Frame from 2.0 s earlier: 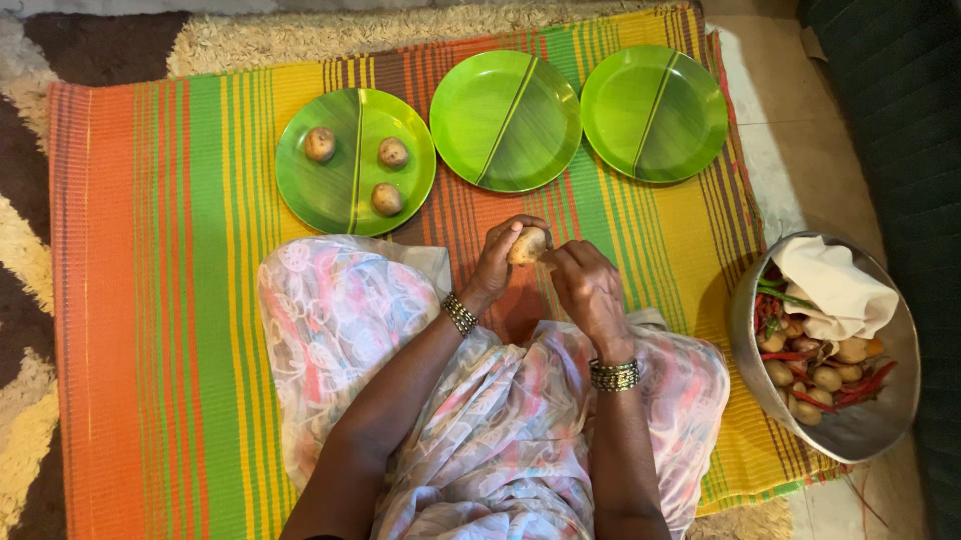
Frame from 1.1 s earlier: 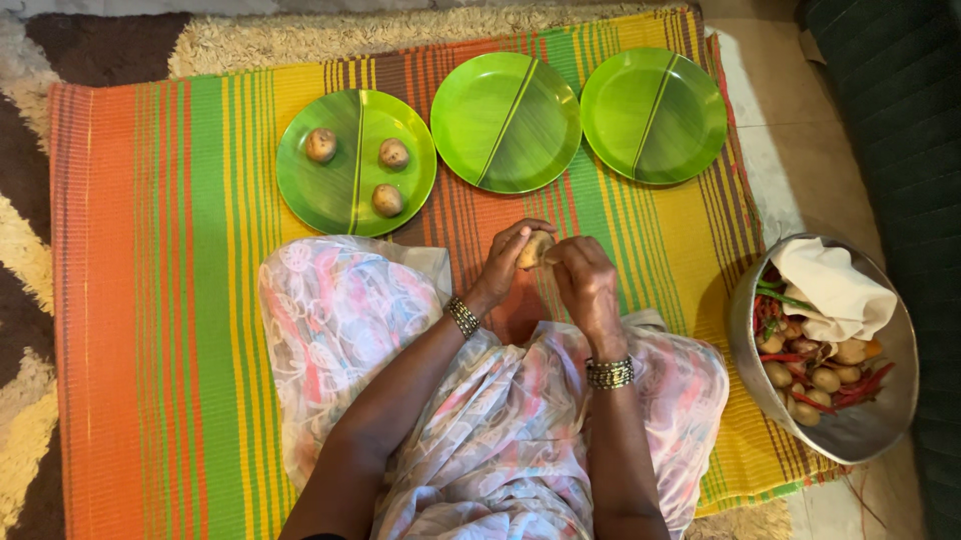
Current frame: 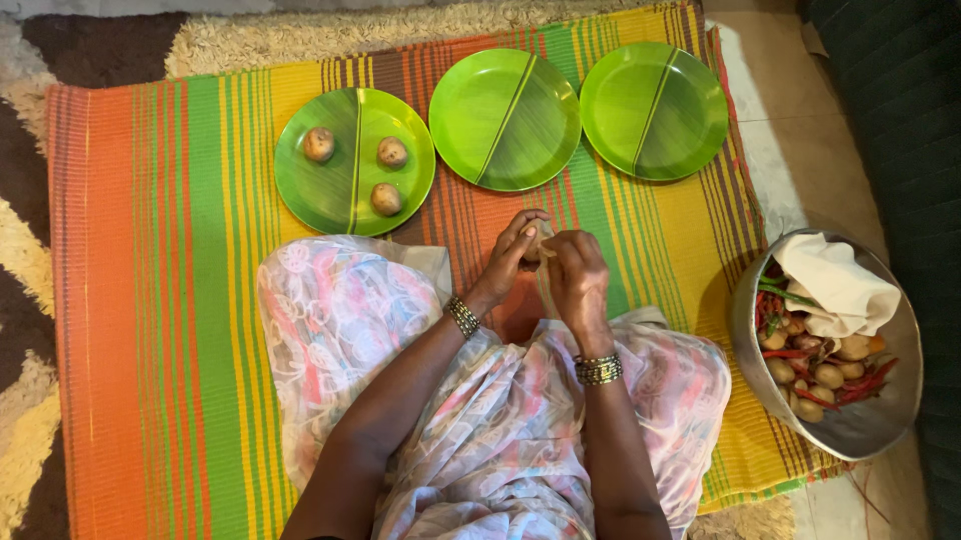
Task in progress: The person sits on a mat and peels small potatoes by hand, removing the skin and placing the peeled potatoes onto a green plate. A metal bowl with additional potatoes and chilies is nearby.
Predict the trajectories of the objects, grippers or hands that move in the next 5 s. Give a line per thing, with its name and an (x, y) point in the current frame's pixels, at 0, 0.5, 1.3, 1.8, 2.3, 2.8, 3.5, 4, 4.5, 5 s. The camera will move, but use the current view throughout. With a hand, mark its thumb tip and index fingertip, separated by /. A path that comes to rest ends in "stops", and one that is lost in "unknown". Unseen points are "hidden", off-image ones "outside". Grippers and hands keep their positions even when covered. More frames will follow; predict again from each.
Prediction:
left hand: (532, 226)/(548, 219) (539, 245)/(545, 209) (540, 237)/(536, 234) (535, 231)/(533, 236) (526, 222)/(546, 213) (524, 221)/(545, 223) stops

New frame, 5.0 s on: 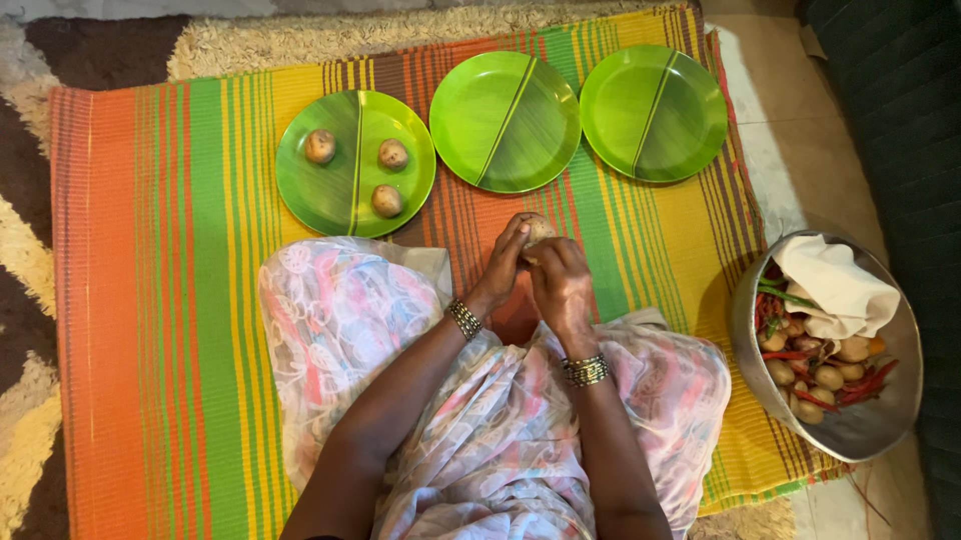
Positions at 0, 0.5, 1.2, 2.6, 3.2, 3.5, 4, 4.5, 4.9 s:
small brown potato: (536, 235) (539, 243) (546, 252) (546, 251) (545, 250) (544, 251) (543, 242) (550, 250) (548, 241)
left hand: (525, 224)/(543, 225) (532, 230)/(550, 232) (539, 236)/(560, 239) (540, 235)/(559, 239) (538, 234)/(558, 240) (536, 231)/(559, 234) (534, 228)/(552, 220) (545, 242)/(560, 233) (547, 243)/(559, 222)
right hand: (536, 259)/(533, 254) (552, 249)/(550, 247) (564, 247)/(562, 244) (562, 250)/(562, 243) (557, 250)/(553, 244) (555, 253)/(553, 242) (552, 247)/(552, 234) (574, 247)/(579, 231) (559, 249)/(556, 236)

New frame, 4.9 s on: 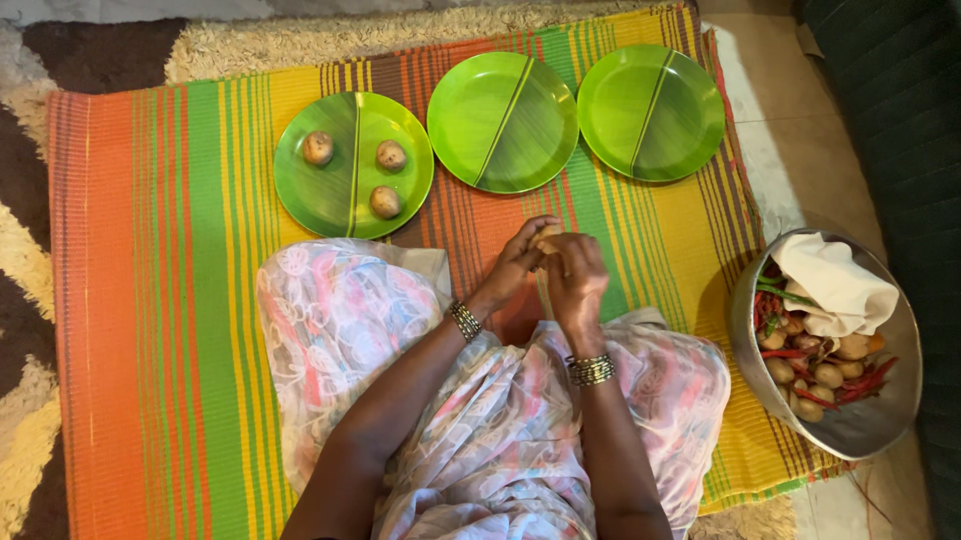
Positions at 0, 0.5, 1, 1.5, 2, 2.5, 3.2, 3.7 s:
left hand: (546, 243)/(557, 222) (553, 255)/(556, 227) (563, 268)/(566, 236) (559, 261)/(562, 236) (547, 254)/(559, 233) (525, 229)/(541, 215) (529, 230)/(539, 219) (540, 235)/(540, 229)
right hand: (558, 250)/(554, 237) (555, 250)/(555, 241) (584, 247)/(583, 236) (570, 251)/(569, 239) (556, 251)/(556, 244) (540, 256)/(538, 249) (542, 254)/(539, 249) (557, 251)/(556, 246)

